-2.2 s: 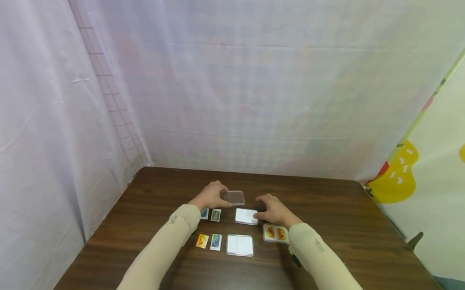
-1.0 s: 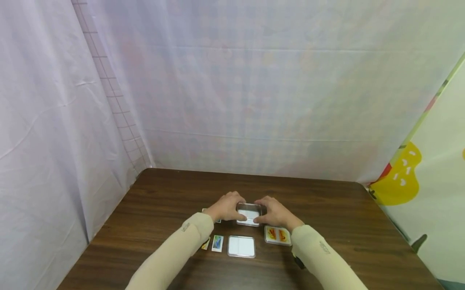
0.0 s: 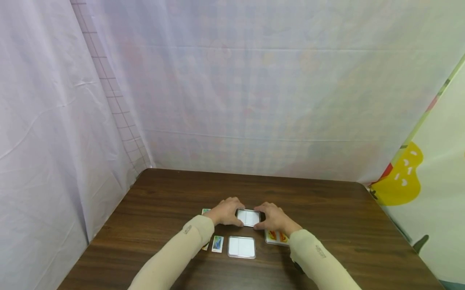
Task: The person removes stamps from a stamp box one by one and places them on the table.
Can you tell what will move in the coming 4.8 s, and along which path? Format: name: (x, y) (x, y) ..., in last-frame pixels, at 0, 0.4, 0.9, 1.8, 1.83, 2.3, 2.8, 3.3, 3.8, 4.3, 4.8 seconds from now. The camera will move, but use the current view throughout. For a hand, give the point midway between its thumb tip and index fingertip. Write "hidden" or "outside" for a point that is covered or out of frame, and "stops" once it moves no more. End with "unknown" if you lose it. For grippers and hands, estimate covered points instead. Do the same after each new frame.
left hand: (251, 214) (251, 215) (251, 215) (251, 213) (251, 213) (253, 210) (257, 212) (267, 220) (273, 229) (274, 231) (276, 233)
right hand: (260, 217) (260, 216) (261, 216) (261, 216) (261, 216) (265, 215) (271, 216) (278, 221) (283, 228) (283, 233) (284, 233)

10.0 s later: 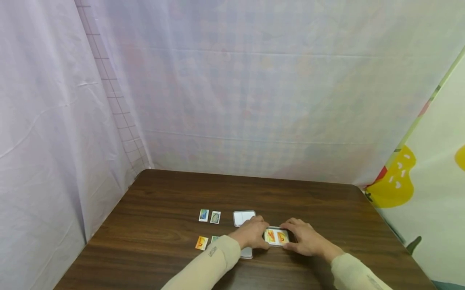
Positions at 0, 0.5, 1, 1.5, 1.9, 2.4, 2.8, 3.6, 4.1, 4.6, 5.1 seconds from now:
clear plastic box lid: (278, 234) (292, 230) (302, 227) (301, 222) stops
right hand: (286, 233) (298, 228) (307, 225) (306, 220) (305, 216) (302, 214) (300, 216) (297, 226) (293, 229) stops

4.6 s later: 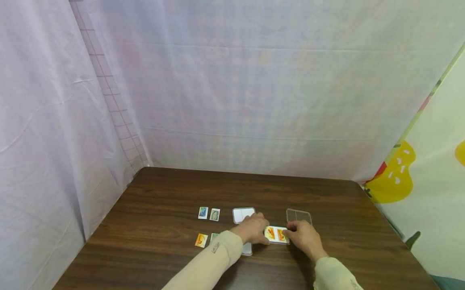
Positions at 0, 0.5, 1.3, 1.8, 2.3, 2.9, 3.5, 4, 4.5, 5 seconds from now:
orange and yellow stamp: (282, 235) (283, 234) (284, 233) (284, 232) (284, 231) (287, 228) (295, 230) (304, 233) (309, 234) (309, 237)
right hand: (291, 227) (292, 227) (292, 227) (292, 225) (292, 224) (295, 222) (303, 224) (310, 225) (315, 227) (316, 229)

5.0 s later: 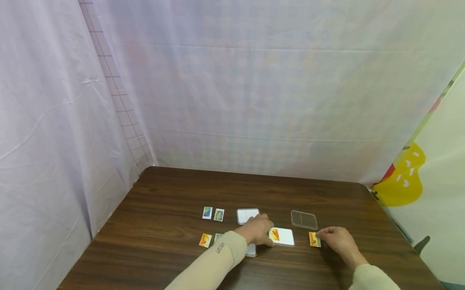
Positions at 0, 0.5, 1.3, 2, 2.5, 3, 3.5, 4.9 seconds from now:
right hand: (322, 231) (321, 232) (312, 227) (295, 224) (288, 224) (283, 226) (283, 226) (287, 226)

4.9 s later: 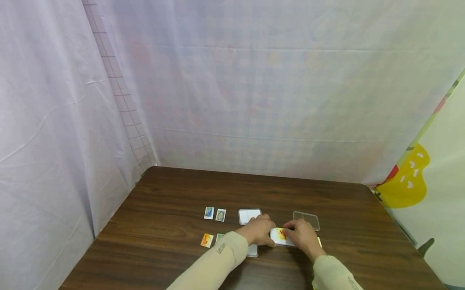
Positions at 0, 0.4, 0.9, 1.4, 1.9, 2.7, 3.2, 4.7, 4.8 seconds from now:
yellow and red stamp: (281, 234) (281, 234) (282, 232) (285, 226) (294, 226) (303, 235) (304, 238) stops
right hand: (289, 227) (289, 227) (290, 226) (293, 221) (302, 221) (310, 228) (311, 230) (311, 226) (311, 225)

